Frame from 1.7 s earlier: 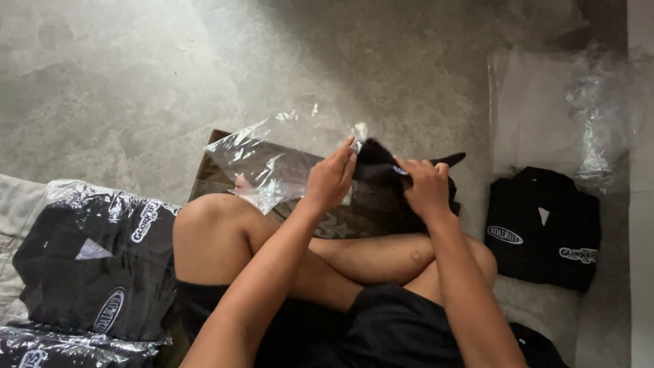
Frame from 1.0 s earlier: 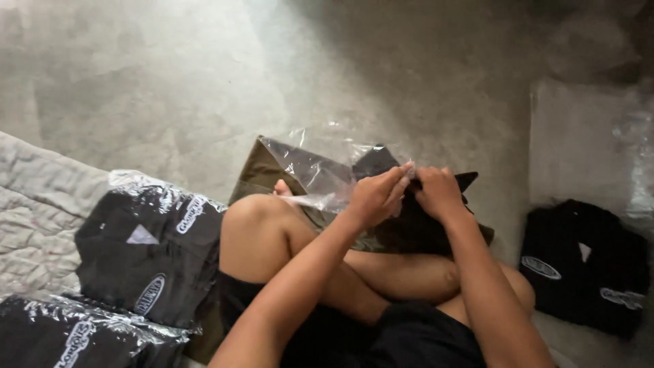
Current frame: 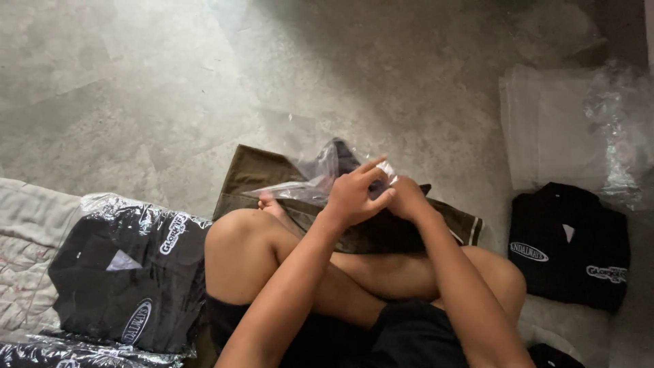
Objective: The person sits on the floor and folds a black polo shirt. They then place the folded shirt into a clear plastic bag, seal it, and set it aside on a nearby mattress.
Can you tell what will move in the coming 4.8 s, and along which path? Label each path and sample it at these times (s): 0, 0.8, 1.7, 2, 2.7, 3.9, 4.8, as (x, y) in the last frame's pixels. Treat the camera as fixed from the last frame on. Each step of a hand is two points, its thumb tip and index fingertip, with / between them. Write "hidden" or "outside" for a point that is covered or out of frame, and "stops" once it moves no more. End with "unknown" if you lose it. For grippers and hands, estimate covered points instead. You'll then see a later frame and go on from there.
black polo shirt: (373, 194) (372, 189) (380, 171) (398, 172) (393, 182) (391, 183) (381, 186)
clear plastic bag: (322, 164) (326, 137) (372, 111) (383, 111) (404, 119) (402, 116) (380, 117)
left hand: (393, 193)/(384, 184) (378, 169)/(371, 158) (314, 150)/(302, 141) (350, 153)/(343, 154) (376, 167)/(360, 127) (380, 167)/(374, 149) (360, 143)/(348, 156)
right hand: (385, 194)/(385, 195) (371, 202)/(375, 189) (396, 196)/(405, 190) (410, 186)/(417, 175) (388, 198)/(419, 180) (380, 186)/(418, 174) (396, 208)/(407, 195)

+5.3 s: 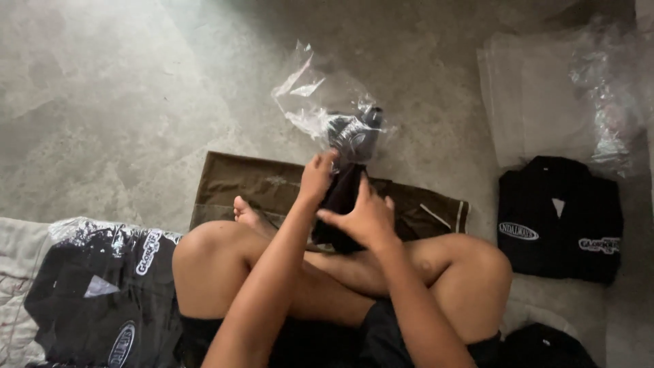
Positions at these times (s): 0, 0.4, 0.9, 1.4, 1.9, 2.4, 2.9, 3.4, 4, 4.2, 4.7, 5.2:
black polo shirt: (348, 176) (345, 173) (344, 172) (358, 179) (360, 171) (380, 162) (342, 163) (357, 161) (370, 158) (381, 158) (372, 161) (366, 163)
clear plastic bag: (335, 107) (328, 111) (316, 113) (301, 89) (340, 120) (378, 131) (337, 147) (358, 142) (367, 148) (383, 152) (376, 153) (367, 156)
left hand: (337, 152)/(331, 159) (336, 165)/(324, 162) (333, 151)/(324, 159) (302, 137)/(300, 142) (309, 137)/(310, 155) (339, 154)/(315, 150) (355, 158)/(335, 152) (307, 135)/(341, 147) (376, 176)/(341, 138) (387, 205)/(371, 159) (360, 172)/(337, 155) (345, 181)/(327, 172)
right hand: (322, 214)/(363, 175) (316, 212)/(361, 172) (316, 216)/(353, 176) (383, 201)/(384, 178) (374, 205)/(380, 184) (376, 191)/(391, 175) (361, 203)/(363, 164) (372, 197)/(384, 172) (372, 184)/(380, 163) (386, 185)/(395, 159) (403, 173)/(423, 156) (402, 181)/(412, 154)

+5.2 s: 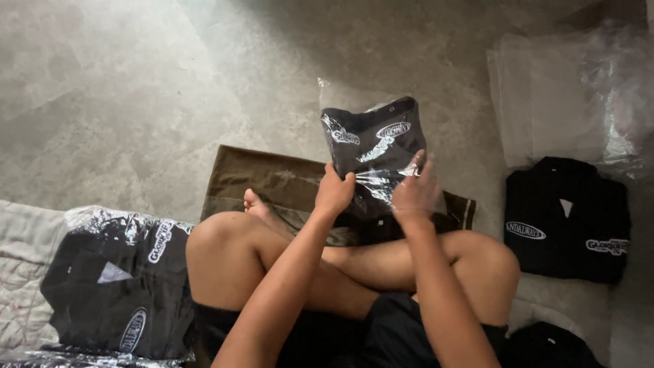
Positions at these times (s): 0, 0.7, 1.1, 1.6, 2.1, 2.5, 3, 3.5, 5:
black polo shirt: (376, 158) (376, 160) (379, 161) (373, 162) (373, 164) (371, 166) (378, 174) (377, 172) (374, 165)
clear plastic bag: (377, 151) (376, 153) (378, 154) (373, 159) (373, 164) (372, 164) (378, 171) (377, 171) (374, 163)
left hand: (355, 175)/(337, 166) (347, 175)/(332, 169) (352, 177)/(336, 171) (328, 166)/(323, 165) (328, 155)/(315, 156) (324, 165)/(318, 161) (325, 157)/(310, 154) (315, 139)/(313, 144) (342, 145)/(337, 153)
right hand: (411, 177)/(422, 150) (364, 179)/(378, 150) (376, 162)/(396, 143) (352, 237)/(347, 250) (427, 154)/(430, 154) (427, 156)/(427, 155) (446, 139)/(439, 146) (415, 108)/(417, 114) (422, 154)/(425, 159)

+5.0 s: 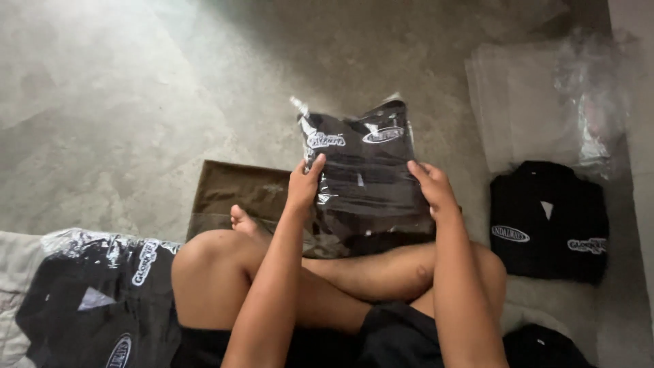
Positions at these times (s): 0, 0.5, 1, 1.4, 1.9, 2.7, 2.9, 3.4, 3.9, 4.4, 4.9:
black polo shirt: (363, 172) (358, 167) (358, 168) (354, 164) (356, 166) (363, 135) (359, 143) (365, 130) (358, 146) (362, 136) (359, 141)
clear plastic bag: (363, 170) (358, 165) (358, 165) (354, 162) (356, 166) (363, 135) (359, 143) (365, 133) (358, 146) stops
left hand: (330, 153)/(326, 160) (333, 173)/(325, 176) (323, 182)/(310, 196) (319, 183)/(314, 200) (326, 201)/(320, 200) (318, 177)/(314, 181) (318, 195)/(312, 195) (313, 159)/(315, 159) (311, 185)/(309, 185) (307, 167)/(310, 165) (314, 175)/(307, 178)
right hand: (409, 159)/(412, 164) (402, 169)/(409, 169) (387, 195)/(398, 194) (384, 205)/(405, 203) (397, 209)/(404, 212) (397, 180)/(398, 181) (393, 196)/(397, 200) (411, 155)/(407, 156) (401, 184)/(403, 187) (412, 162)/(412, 168) (398, 170)/(403, 180)

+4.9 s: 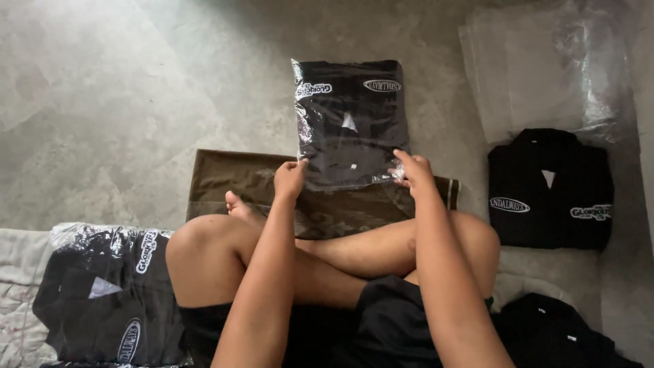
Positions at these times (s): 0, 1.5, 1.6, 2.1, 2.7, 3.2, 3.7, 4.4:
black polo shirt: (350, 124) (375, 103) (369, 101) (355, 134) stops
clear plastic bag: (350, 124) (373, 104) (367, 101) (354, 137) stops
left hand: (307, 162)/(301, 166) (311, 130)/(317, 128) (308, 133)/(313, 130) (323, 198)/(322, 204) (334, 186)/(327, 177) (331, 195)/(330, 180) (345, 207)/(341, 190) (341, 203)/(341, 192)
right hand: (392, 151)/(399, 161) (393, 143)/(387, 150) (393, 125)/(393, 137) (386, 148)/(400, 141) (360, 197)/(366, 198) (361, 210)/(368, 201) (356, 220)/(363, 216) (358, 201)/(364, 198)

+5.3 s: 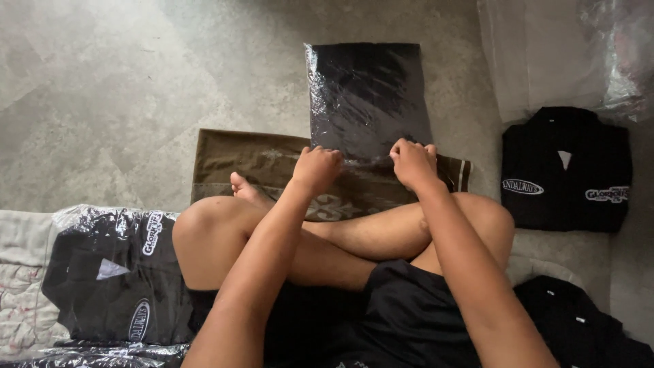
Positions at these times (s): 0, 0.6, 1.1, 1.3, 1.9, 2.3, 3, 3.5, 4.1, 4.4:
black polo shirt: (369, 104) (369, 101) (367, 103) (366, 102) (361, 93) stops
clear plastic bag: (369, 106) (369, 103) (367, 104) (366, 103) (361, 94) stops
left hand: (339, 169)/(336, 163) (329, 162)/(325, 164) (330, 161)/(325, 159) (329, 158)/(322, 158) (319, 142)/(310, 144) (319, 138)/(313, 142) (317, 140)/(306, 145) (330, 143)/(318, 133) (345, 164)/(347, 154) (345, 164)/(351, 150)
right hand: (392, 155)/(395, 157) (403, 172)/(405, 169) (406, 162)/(405, 167) (406, 158)/(408, 166) (391, 146)/(398, 151) (393, 143)/(403, 151) (387, 148)/(400, 154) (387, 149)/(396, 151) (389, 148)/(396, 152) (384, 155)/(384, 145)

